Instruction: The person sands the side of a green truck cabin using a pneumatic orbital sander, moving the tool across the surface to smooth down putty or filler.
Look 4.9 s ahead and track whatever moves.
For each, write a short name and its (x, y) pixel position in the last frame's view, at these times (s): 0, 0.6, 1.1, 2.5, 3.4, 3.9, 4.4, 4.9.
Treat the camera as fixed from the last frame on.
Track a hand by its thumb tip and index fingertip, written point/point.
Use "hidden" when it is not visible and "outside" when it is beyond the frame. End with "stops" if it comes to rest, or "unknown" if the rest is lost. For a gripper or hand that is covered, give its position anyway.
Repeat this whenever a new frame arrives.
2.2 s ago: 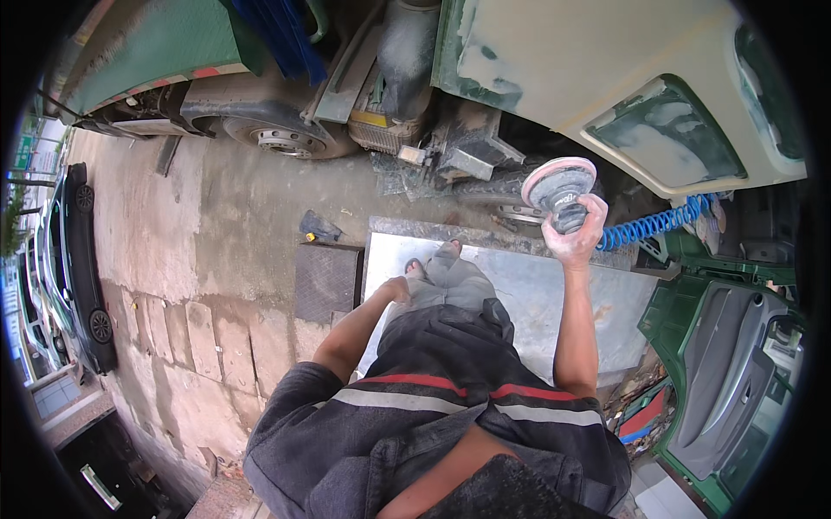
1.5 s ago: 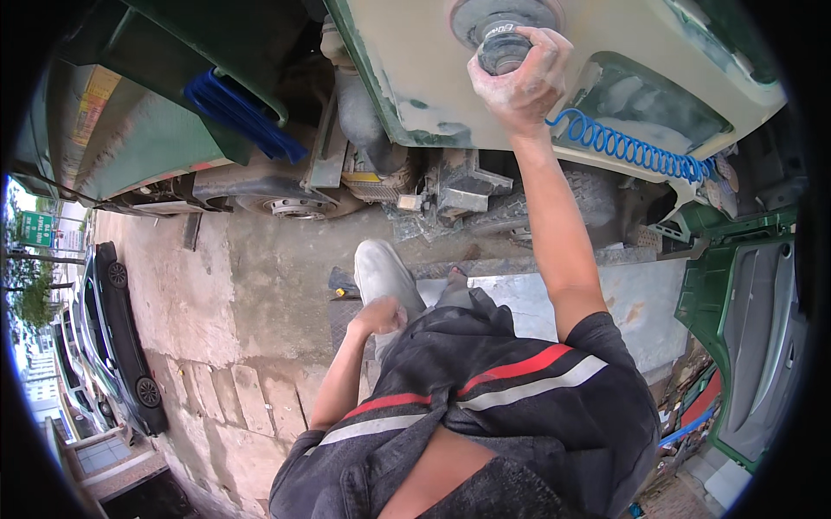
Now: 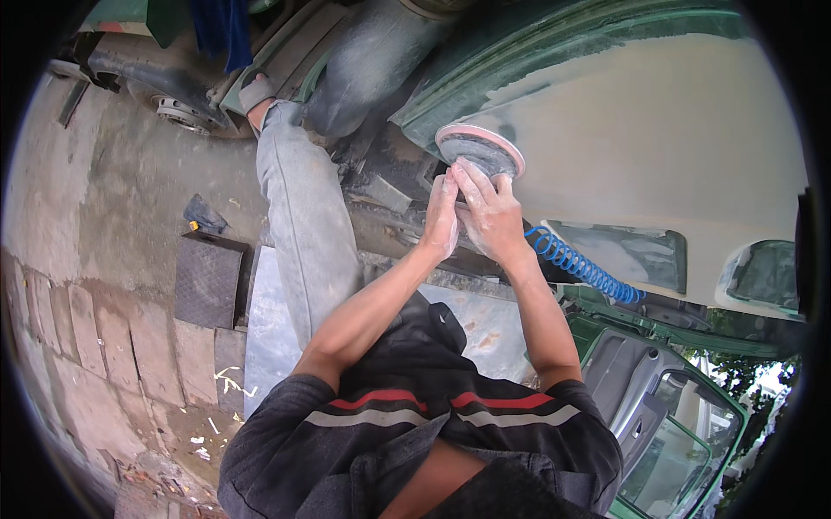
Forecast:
pneumatic orbital sander with pink disc: (479, 158) (504, 162) (483, 158) (446, 151) (452, 150) (473, 178) (486, 176) (491, 194)
left hand: (446, 176)/(466, 170) (463, 175)/(476, 183) (452, 172)/(466, 179) (430, 170)/(416, 155) (423, 165)/(415, 147) (454, 190)/(442, 177) (472, 195)/(460, 179) (477, 203)/(467, 189)
right hand: (463, 208)/(455, 170) (477, 200)/(476, 171) (461, 195)/(462, 169) (418, 181)/(442, 164) (427, 165)/(444, 162) (461, 187)/(480, 197) (467, 186)/(491, 196) (482, 198)/(497, 208)

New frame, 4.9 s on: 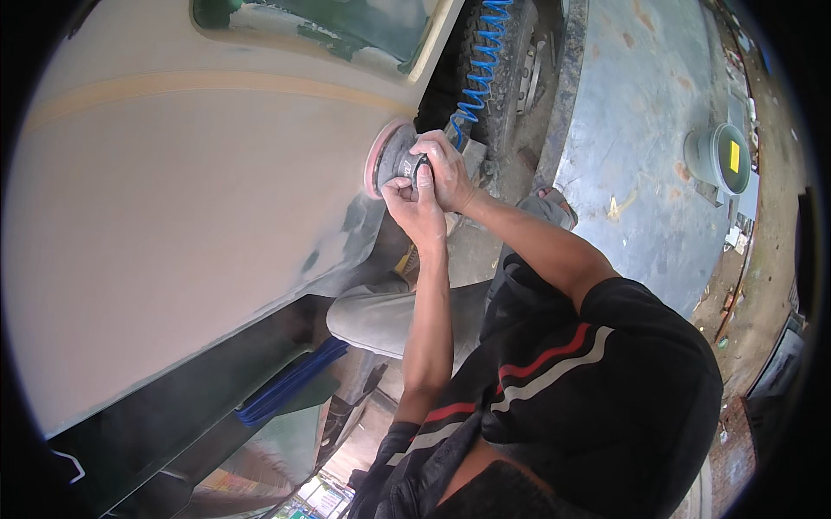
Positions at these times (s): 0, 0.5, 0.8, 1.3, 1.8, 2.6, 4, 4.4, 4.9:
pneumatic orbital sander with pink disc: (401, 162) (372, 165) (382, 163) (386, 163) (405, 162) (382, 175) (394, 166) (368, 184) (357, 214)
left hand: (416, 175)/(404, 187) (402, 174)/(390, 189) (406, 171)/(392, 184) (414, 171)/(399, 184) (433, 171)/(415, 182) (406, 197)/(392, 201) (418, 195)/(407, 202) (401, 212)/(389, 216) (382, 249)/(379, 243)
right hand: (405, 180)/(413, 155) (392, 176)/(398, 154) (396, 174)/(402, 149) (401, 173)/(407, 148) (409, 176)/(422, 147) (394, 190)/(396, 163) (395, 195)/(394, 165) (374, 219)/(365, 200) (372, 254)/(363, 241)

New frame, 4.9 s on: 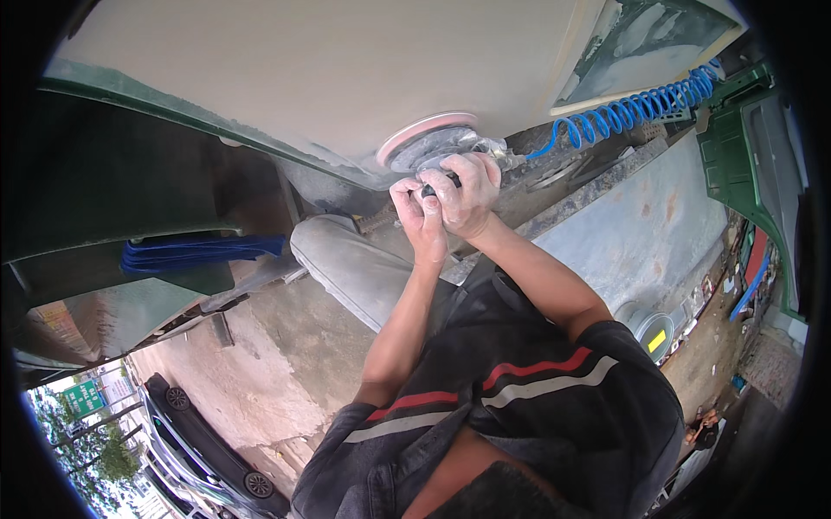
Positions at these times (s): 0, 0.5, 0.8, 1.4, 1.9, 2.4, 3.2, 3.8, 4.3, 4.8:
pneumatic orbital sander with pink disc: (432, 152) (415, 167) (406, 151) (433, 145) (465, 86) (454, 49) (485, 90) (438, 24) outside (452, 107)
left hand: (424, 196)/(416, 188) (403, 205)/(408, 195) (395, 207)/(401, 188) (424, 179)/(415, 169) (465, 141)/(437, 133) (463, 124)/(428, 114) (488, 147)/(458, 137) (455, 116)/(409, 110) (467, 8)/(409, 24) (460, 151)/(436, 147)
right hand: (419, 191)/(424, 176) (404, 202)/(403, 193) (396, 193)/(394, 188) (425, 175)/(416, 158) (460, 132)/(474, 110) (455, 106)/(473, 71) (478, 132)/(491, 100) (435, 101)/(436, 56) (428, 7)/outside (449, 149)/(443, 128)

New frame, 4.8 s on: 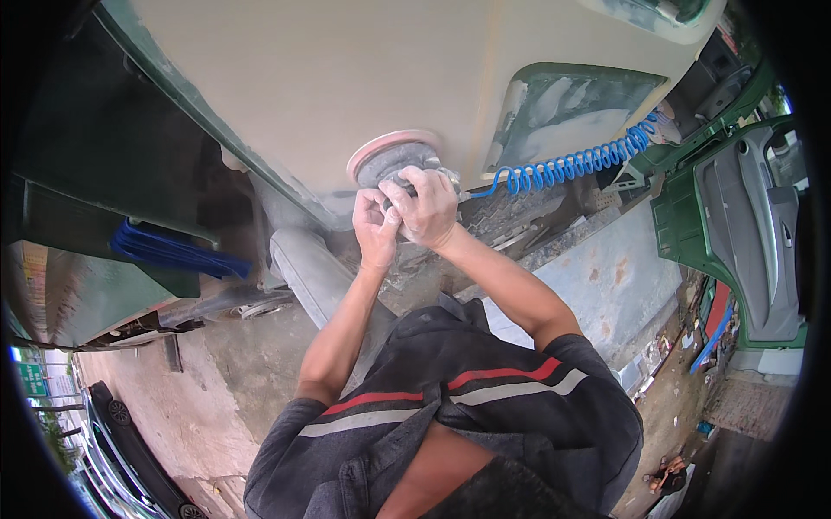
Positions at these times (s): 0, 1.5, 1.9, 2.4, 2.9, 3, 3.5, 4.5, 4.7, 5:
pneumatic orbital sander with pink disc: (396, 166) (413, 80) (404, 181) (294, 98) (303, 94) (304, 93) (343, 98) (412, 113) (369, 194) (365, 196)
left hand: (398, 200)/(383, 197) (452, 116)/(421, 118) (419, 210)/(402, 207) (330, 142)/(314, 141) (254, 64)/(261, 73) (328, 151)/(318, 149) (227, 19)/(239, 14) (417, 158)/(397, 148) (364, 228)/(352, 219) (361, 231)/(349, 222)
right hand: (390, 198)/(385, 180) (412, 108)/(423, 85) (400, 205)/(405, 189) (318, 136)/(302, 115) (253, 67)/(231, 45) (320, 144)/(304, 131) (262, 26)/outside (395, 146)/(413, 131) (359, 222)/(363, 214) (354, 224)/(359, 215)

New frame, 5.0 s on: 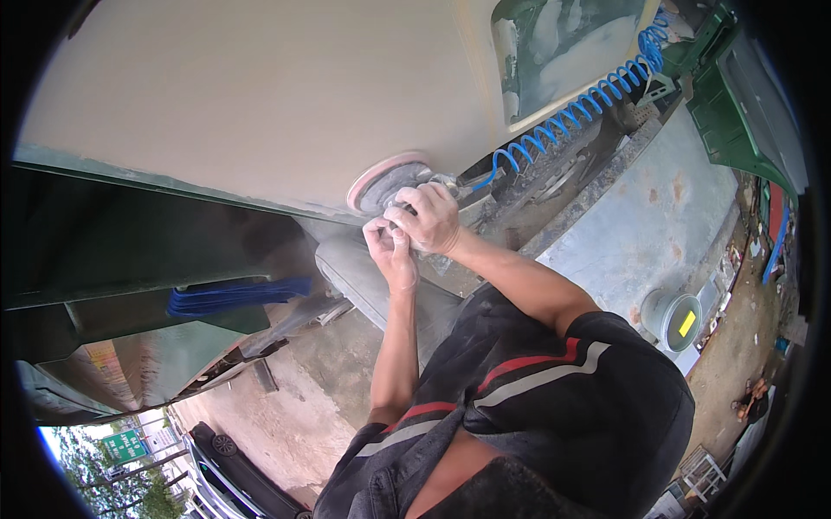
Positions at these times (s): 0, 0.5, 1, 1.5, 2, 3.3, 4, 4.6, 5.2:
pneumatic orbital sander with pink disc: (392, 189) (350, 204) (377, 186) (420, 138) (431, 142) (385, 142) (414, 100) (361, 120) (306, 139)
left hand: (400, 225)/(386, 219) (362, 241)/(349, 233) (380, 233)/(361, 225) (431, 196)/(407, 191) (427, 199)/(405, 193) (396, 201)/(372, 194) (429, 166)/(400, 161) (378, 185)/(355, 180) (329, 203)/(316, 197)
right hand: (390, 221)/(391, 211) (359, 233)/(359, 225) (371, 223)/(376, 213) (417, 181)/(427, 165) (421, 178)/(430, 165) (380, 180)/(390, 168) (405, 147)/(415, 126) (359, 166)/(361, 153) (314, 186)/(310, 172)

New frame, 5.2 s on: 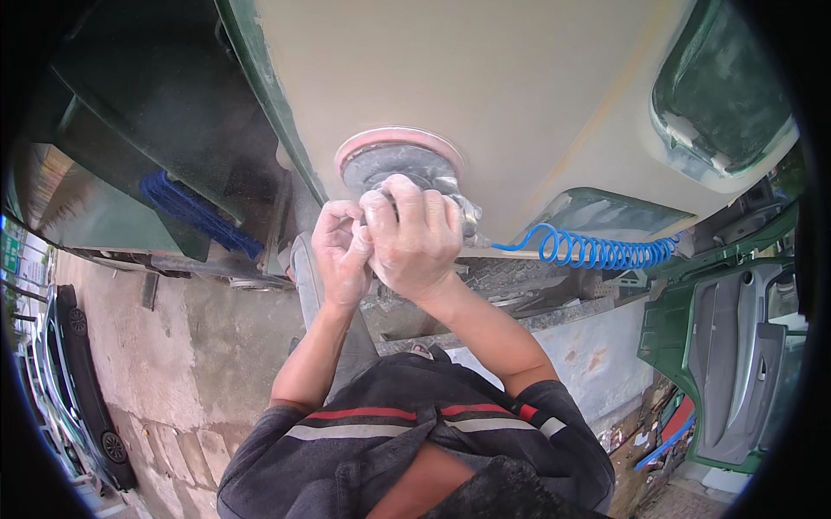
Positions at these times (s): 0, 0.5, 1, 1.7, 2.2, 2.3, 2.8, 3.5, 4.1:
pneumatic orbital sander with pink disc: (399, 171) (384, 172) (472, 138) (503, 113) (395, 170) (426, 132) (463, 87) (433, 118) (412, 141)
left hand: (379, 228)/(368, 213) (368, 221)/(358, 208) (468, 201)/(449, 187) (493, 163)/(476, 146) (369, 209)/(376, 189) (413, 178)/(414, 150) (508, 228)/(466, 131) unknown
right hand: (379, 208)/(385, 197) (359, 210)/(367, 194) (453, 183)/(464, 165) (480, 155)/(507, 126) (379, 209)/(376, 186) (415, 176)/(418, 150) (446, 127)/(464, 103) unknown

